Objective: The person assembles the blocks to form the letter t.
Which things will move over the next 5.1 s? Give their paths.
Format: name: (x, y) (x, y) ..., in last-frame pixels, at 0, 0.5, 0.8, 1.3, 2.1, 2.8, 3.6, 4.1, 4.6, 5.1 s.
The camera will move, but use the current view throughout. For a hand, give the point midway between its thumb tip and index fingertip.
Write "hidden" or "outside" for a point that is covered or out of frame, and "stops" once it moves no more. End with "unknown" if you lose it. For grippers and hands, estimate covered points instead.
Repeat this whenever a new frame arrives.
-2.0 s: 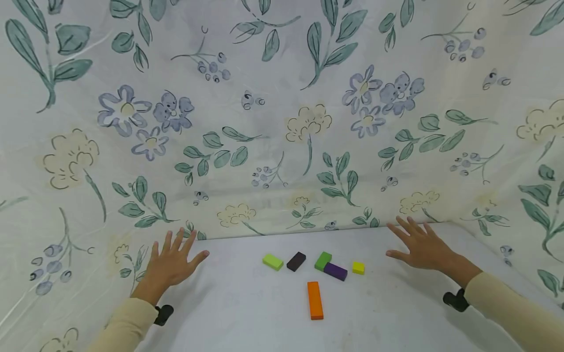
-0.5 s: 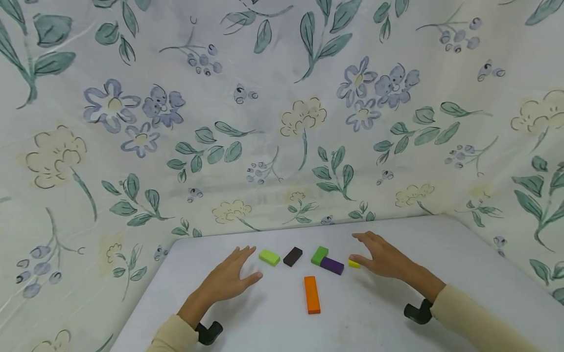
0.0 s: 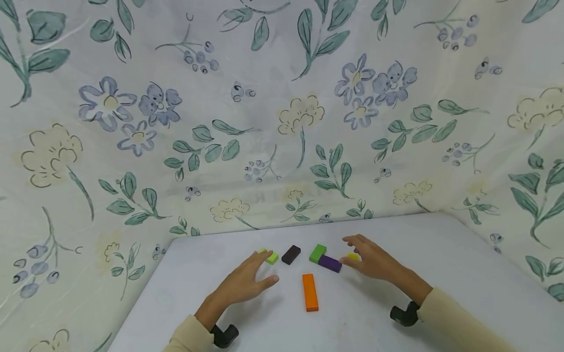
purple block: (330, 263) (330, 263) (330, 263) (330, 263) (329, 263) (333, 265) (323, 260) (320, 262) (318, 266) (318, 269)
left hand: (270, 265) (290, 278) (297, 284) (303, 294) stops
right hand: (336, 252) (332, 258) (331, 261) (327, 265) (328, 269) (331, 267) (320, 262) (317, 265) (316, 267) (315, 271)

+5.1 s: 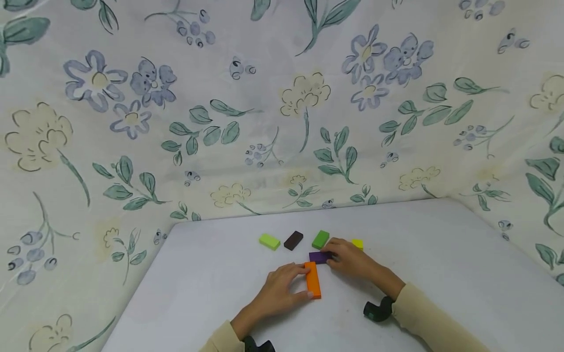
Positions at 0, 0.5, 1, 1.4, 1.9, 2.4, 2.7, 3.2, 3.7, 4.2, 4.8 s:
left hand: (306, 282) (307, 281) (306, 282) (306, 282) (303, 275) (280, 253) (265, 250) (252, 236) (253, 236) (259, 238) (261, 241)

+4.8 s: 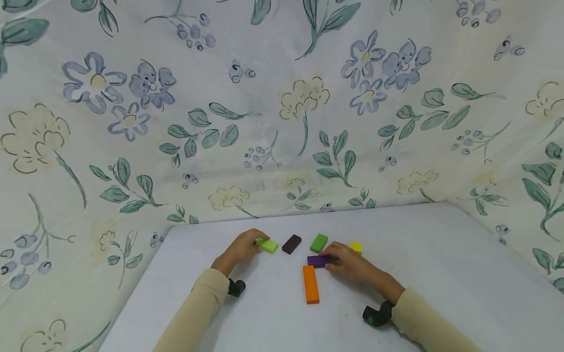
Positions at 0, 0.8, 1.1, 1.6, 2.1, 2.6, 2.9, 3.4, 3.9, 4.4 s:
light lime-green block: (267, 244) (267, 245) (264, 248) (271, 245) (288, 255) (295, 257) (296, 259) stops
left hand: (259, 245) (258, 245) (256, 248) (262, 248) (280, 255) (287, 258) (288, 259) (290, 261) (290, 262) (297, 264)

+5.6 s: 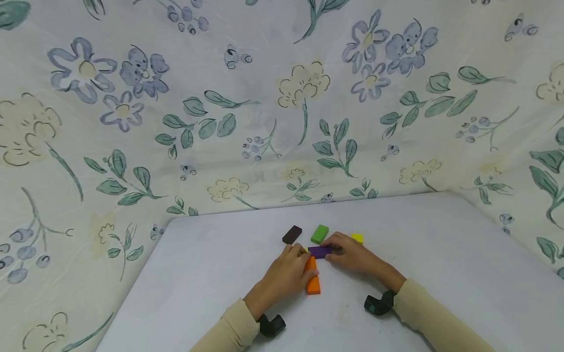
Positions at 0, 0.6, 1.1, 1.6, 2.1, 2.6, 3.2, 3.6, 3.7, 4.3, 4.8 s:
green block: (320, 234) (320, 234) (320, 234) (320, 234) (319, 234) (313, 234) (308, 237) stops
right hand: (317, 252) (318, 244) (319, 231) (313, 236) (313, 235) (307, 234) (301, 237) (300, 240) (300, 240) (301, 239) (324, 229)

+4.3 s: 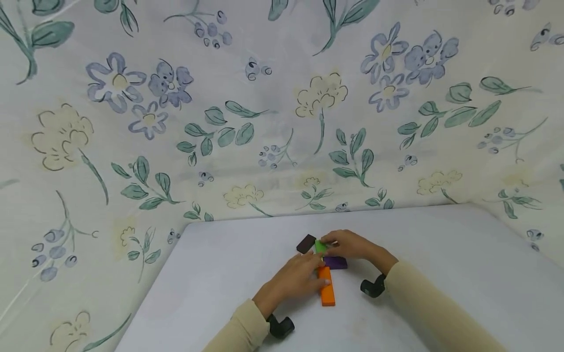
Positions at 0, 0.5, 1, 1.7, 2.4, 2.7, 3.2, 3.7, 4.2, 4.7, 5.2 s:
small yellow block: hidden hidden (373, 249) (373, 249) (373, 249) (373, 249) (369, 249) (367, 255) (356, 282) (344, 297) (340, 308)
right hand: (315, 248) (339, 238) (366, 244) (372, 248) (372, 249) (371, 249) (366, 251) (365, 258) (354, 284) (343, 301) (338, 311)

